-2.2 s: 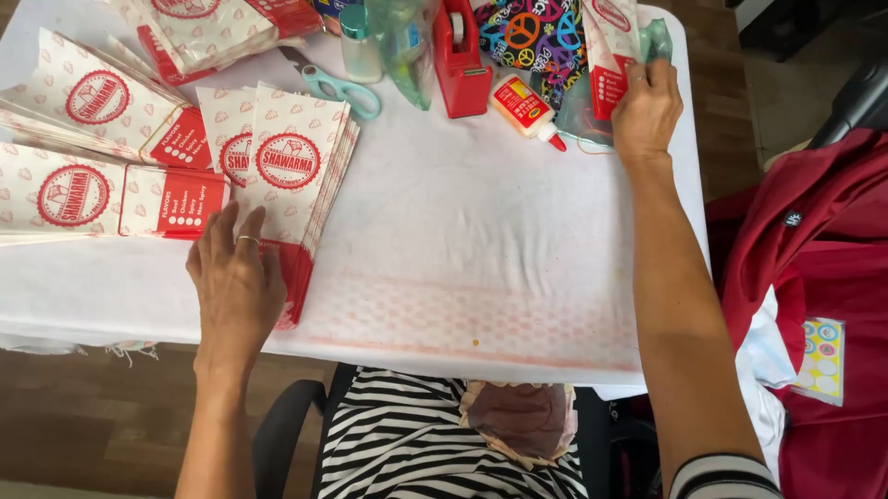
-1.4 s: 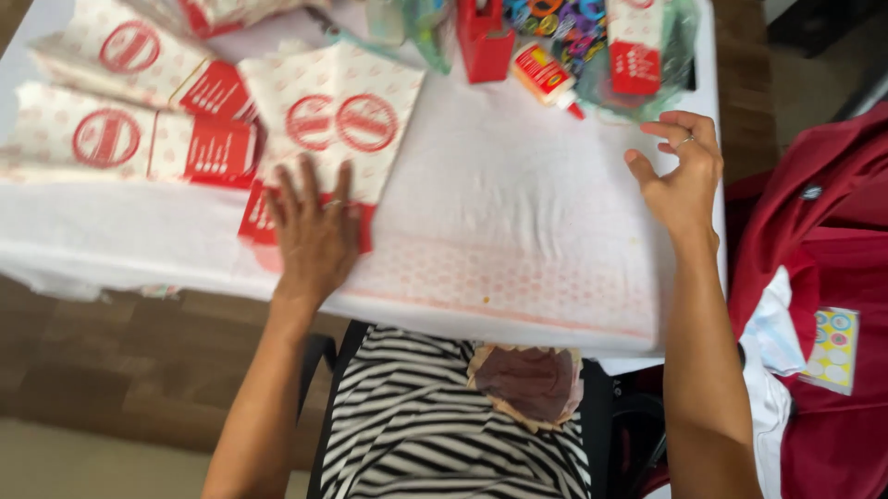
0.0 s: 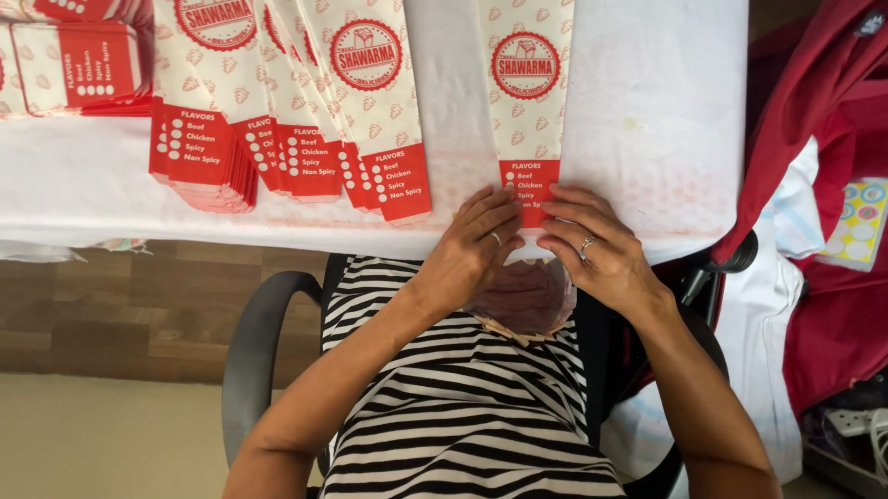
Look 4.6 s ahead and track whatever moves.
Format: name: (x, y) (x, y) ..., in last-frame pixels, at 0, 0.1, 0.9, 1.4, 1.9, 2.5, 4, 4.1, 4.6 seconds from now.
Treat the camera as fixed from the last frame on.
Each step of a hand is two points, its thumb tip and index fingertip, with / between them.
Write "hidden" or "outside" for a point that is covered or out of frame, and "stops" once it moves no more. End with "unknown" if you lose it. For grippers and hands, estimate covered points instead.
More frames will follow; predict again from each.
red and white shawarma wrapper: (526, 101) (530, 106) (533, 108) (570, 112) (718, 116) (723, 117) (728, 127) stops
red and white shawarma wrapper: (379, 94) (379, 94) (379, 94) (381, 95) (553, 103) (558, 110) (657, 117) (662, 118) (663, 113)
left hand: (529, 238)/(523, 222) (526, 238)/(522, 231) (508, 229)/(524, 215) (423, 190)/(441, 142) (567, 208)/(598, 173) (545, 242)/(544, 231) (620, 230)/(643, 189) (626, 229)/(649, 189) (628, 226)/(652, 186)
right hand: (536, 236)/(538, 225) (540, 236)/(540, 230) (556, 221)/(555, 219) (562, 224)/(559, 202) (705, 229)/(700, 201) (556, 239)/(561, 222) (704, 221)/(722, 207) stops

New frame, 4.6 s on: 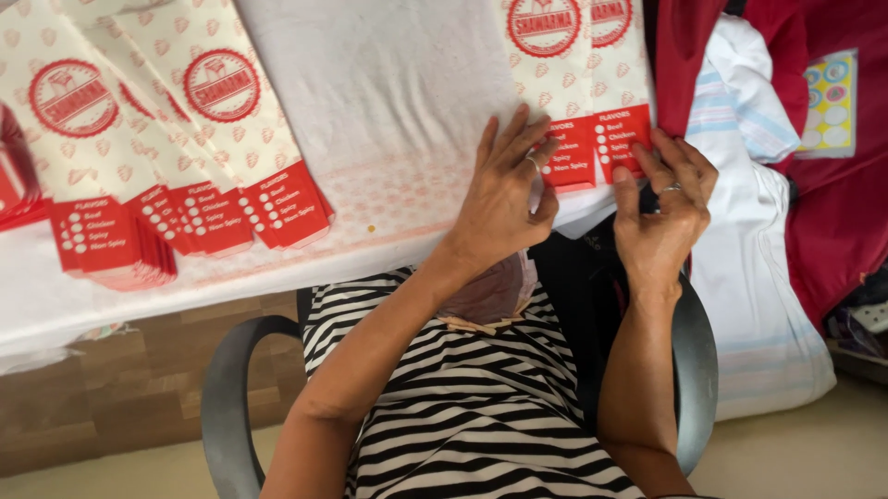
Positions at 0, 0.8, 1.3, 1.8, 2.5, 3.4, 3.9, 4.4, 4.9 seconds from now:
red and white shawarma wrapper: (247, 125) (378, 109) (373, 109) (376, 111) (390, 107) (490, 79) stops
red and white shawarma wrapper: hidden (242, 135) (242, 135) (242, 135) (242, 135) (242, 135) (271, 132) (311, 121) (325, 124)
left hand: (549, 190)/(559, 143) (411, 181)/(389, 140) (372, 223)/(375, 207) (419, 240)/(412, 234) (414, 229)/(417, 203) (499, 208)/(518, 169) (334, 206)/(336, 156) (388, 243)/(378, 227) (390, 239)/(385, 235)
right hand: (619, 166)/(636, 146) (434, 229)/(424, 205) (424, 240)/(420, 214) (426, 234)/(427, 227) (449, 219)/(437, 208) (556, 188)/(565, 171) (505, 195)/(502, 181) (394, 248)/(389, 227) (404, 235)/(406, 230)

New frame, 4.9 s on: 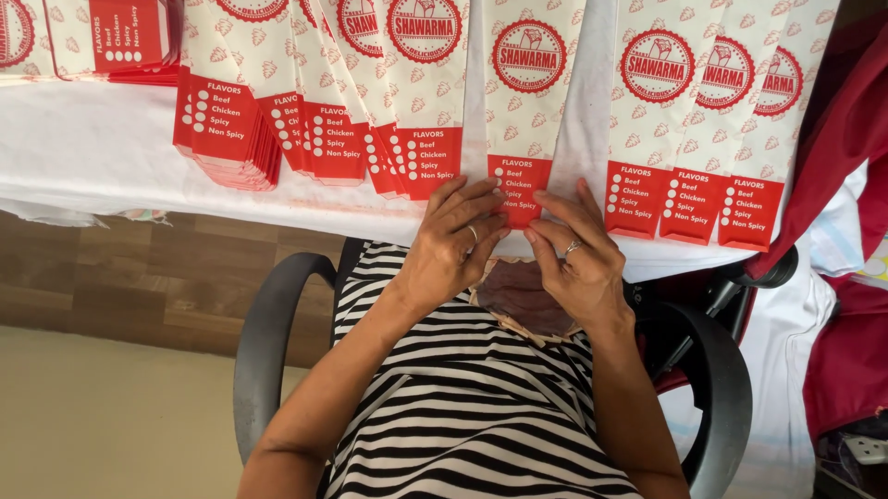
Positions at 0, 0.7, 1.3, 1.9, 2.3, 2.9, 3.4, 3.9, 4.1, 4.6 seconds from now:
red and white shawarma wrapper: (524, 97) (529, 96) (594, 100) stops
red and white shawarma wrapper: (427, 69) (427, 69) (427, 69) (495, 93) (502, 94) (504, 93) (509, 94) (530, 97) stops
left hand: (512, 228)/(507, 222) (505, 221)/(526, 196) (559, 224)/(586, 201) (514, 180)/(518, 142) (488, 231)/(486, 219) (486, 212)/(484, 206) (489, 217)/(510, 203) (503, 216)/(527, 201) (412, 164)/(425, 136) (380, 175)/(375, 132)
right hand: (527, 228)/(531, 224) (601, 223)/(604, 202) (619, 223)/(637, 204) (542, 222)/(545, 200) (501, 232)/(506, 218) (503, 214)/(514, 217) (582, 217)/(576, 197) (559, 223)/(574, 201) (539, 223)/(544, 198) (427, 214)/(425, 173)

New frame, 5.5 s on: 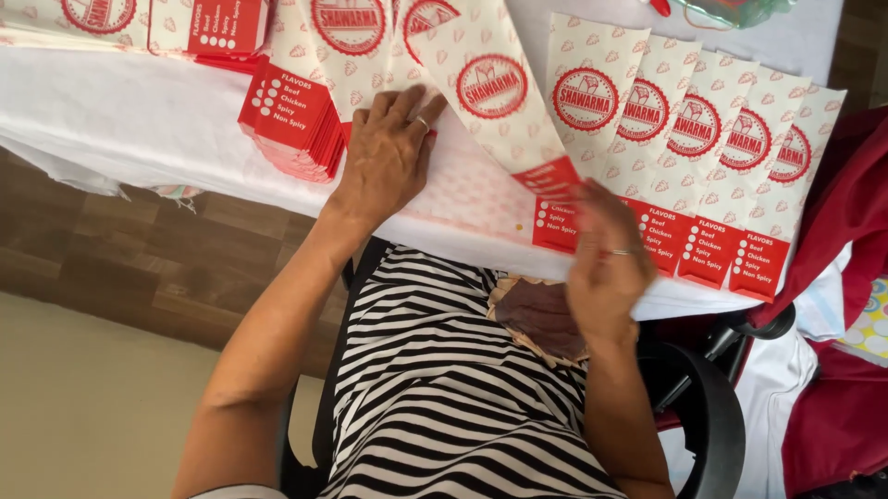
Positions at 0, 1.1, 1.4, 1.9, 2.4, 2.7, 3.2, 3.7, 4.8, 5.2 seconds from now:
thick loose stack of shawarma wrappers: (340, 67) (340, 67) (340, 67) (340, 67) (340, 67) (340, 67) (325, 63) (319, 54) (273, 51) (273, 51)
red and white shawarma wrapper: (508, 114) (530, 119) (529, 116) (533, 122) (531, 121) (531, 124) stops
red and white shawarma wrapper: hidden hidden hidden hidden hidden hidden (323, 55) (327, 45) (467, 109) (468, 110)
left hand: (428, 131)/(441, 97) (508, 95)/(487, 34) (494, 228)/(497, 219) (504, 239)/(499, 232) (503, 225)/(501, 218) (474, 209)/(496, 207) (374, 118)/(348, 72) (321, 94)/(320, 114) (440, 234)/(437, 219) (444, 227)/(441, 220)
right hand: (592, 220)/(585, 192) (492, 232)/(497, 220) (553, 230)/(553, 217) (512, 245)/(518, 235) (513, 231)/(525, 230) (519, 231)/(523, 220) (520, 240)/(520, 220) (526, 235)/(516, 222) (456, 239)/(458, 226) (456, 235)/(462, 225)

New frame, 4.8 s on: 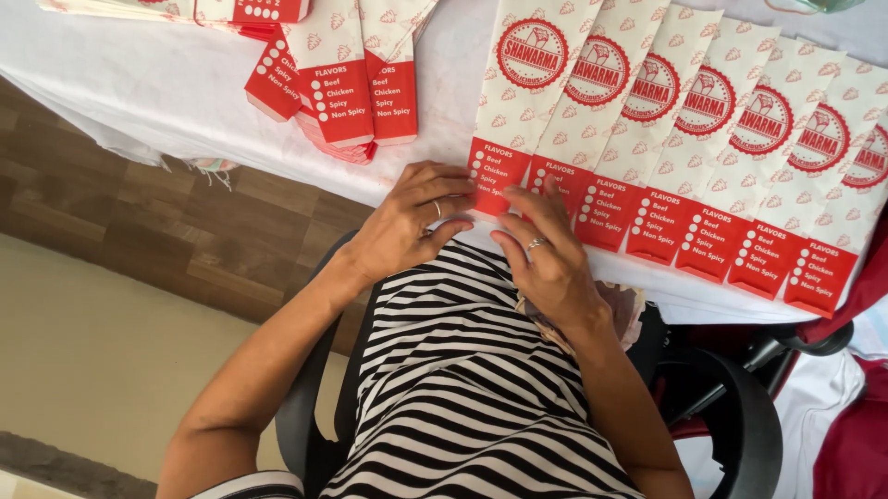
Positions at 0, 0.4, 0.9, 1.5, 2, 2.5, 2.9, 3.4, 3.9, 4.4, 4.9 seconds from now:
red and white shawarma wrapper: hidden hidden hidden (332, 11) (366, 5) (473, 70) (475, 78) stops
left hand: (478, 225)/(477, 208) (484, 217)/(481, 209) (474, 198)/(481, 194) (384, 85)/(349, 52) (358, 40)/(361, 18) (459, 148)/(475, 119) (481, 158)/(484, 124) (461, 151)/(466, 125) (419, 203)/(420, 191) (428, 188)/(426, 181) (421, 185)/(425, 175)
right hand: (494, 231)/(497, 217) (494, 226)/(501, 216) (504, 214)/(507, 209) (508, 218)/(499, 193) (506, 222)/(497, 198) (505, 221)/(491, 191) (510, 218)/(489, 193) (500, 210)/(483, 190) (435, 205)/(442, 195) (440, 196)/(446, 194) (450, 197)/(451, 188)

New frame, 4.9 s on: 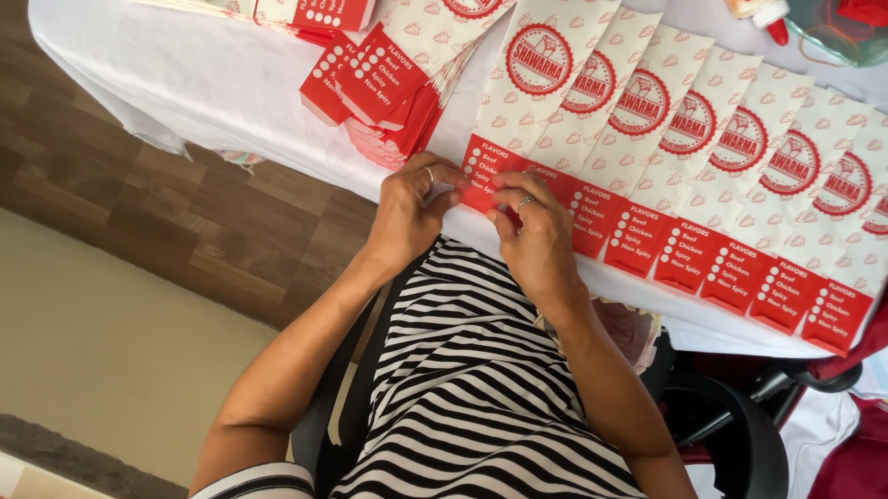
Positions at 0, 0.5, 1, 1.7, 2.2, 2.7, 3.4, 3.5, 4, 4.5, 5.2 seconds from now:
glue bottle with red nozzle: (764, 8) (764, 8) (764, 8) outside outside outside outside outside outside outside outside
left hand: (462, 195)/(468, 187) (456, 198)/(490, 180) (463, 196)/(491, 177) (760, 210)/(800, 197) (816, 324)/(841, 328) (822, 354)/(847, 321) (804, 358)/(850, 323) (806, 359)/(851, 323) (848, 341)/(853, 321) (832, 319)/(856, 321) (805, 294)/(815, 308)
right hand: (488, 209)/(491, 201) (489, 213)/(482, 197) (687, 58)/(690, 50) outside outside outside outside (866, 402)/outside outside outside outside

